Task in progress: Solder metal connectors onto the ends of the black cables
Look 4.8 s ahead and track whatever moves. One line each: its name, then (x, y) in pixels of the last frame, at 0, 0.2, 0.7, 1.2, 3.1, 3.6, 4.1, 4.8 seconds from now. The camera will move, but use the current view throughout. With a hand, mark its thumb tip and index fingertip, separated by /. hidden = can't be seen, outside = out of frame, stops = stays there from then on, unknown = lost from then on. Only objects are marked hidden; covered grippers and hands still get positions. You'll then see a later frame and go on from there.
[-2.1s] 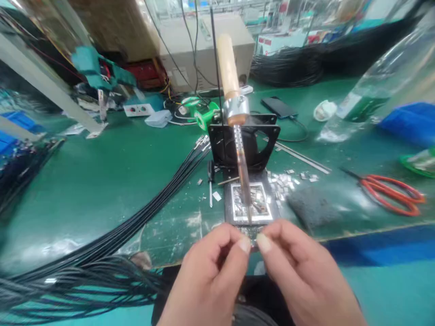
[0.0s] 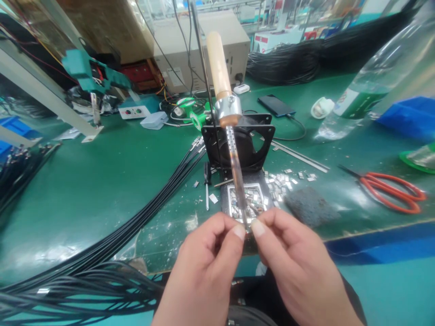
dark grey square cleaning pad: (311, 206) (311, 206) (311, 206) (311, 206) (311, 206) (328, 242) (245, 267) (244, 259)
right hand: (253, 219)/(257, 245) (254, 220)/(256, 243) (251, 219)/(256, 243) (250, 222)/(255, 245) (337, 224)/(332, 219) (334, 253)/(332, 252) (260, 256)/(261, 259) (250, 256)/(247, 264)

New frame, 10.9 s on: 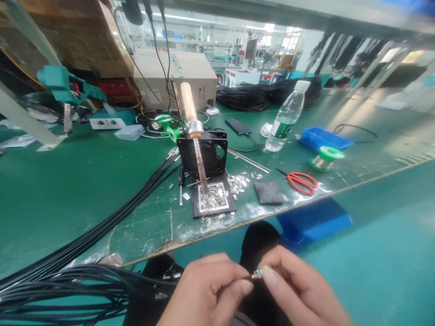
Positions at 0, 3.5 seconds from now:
black cable with metal connector: (254, 275) (230, 282)
left hand: (249, 281)/(250, 308) (236, 302)/(231, 268)
right hand: (261, 267)/(265, 292) (251, 261)/(259, 286)

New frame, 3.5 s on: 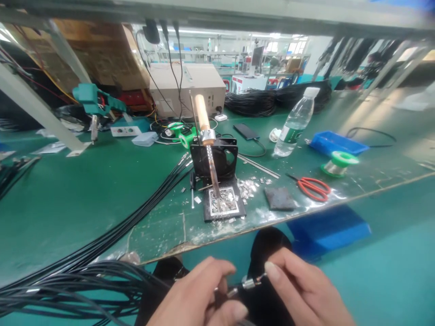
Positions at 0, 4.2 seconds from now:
black cable with metal connector: (243, 285) (274, 280)
left hand: (249, 305)/(243, 271) (261, 284)/(268, 302)
right hand: (264, 264)/(273, 292) (284, 267)/(289, 298)

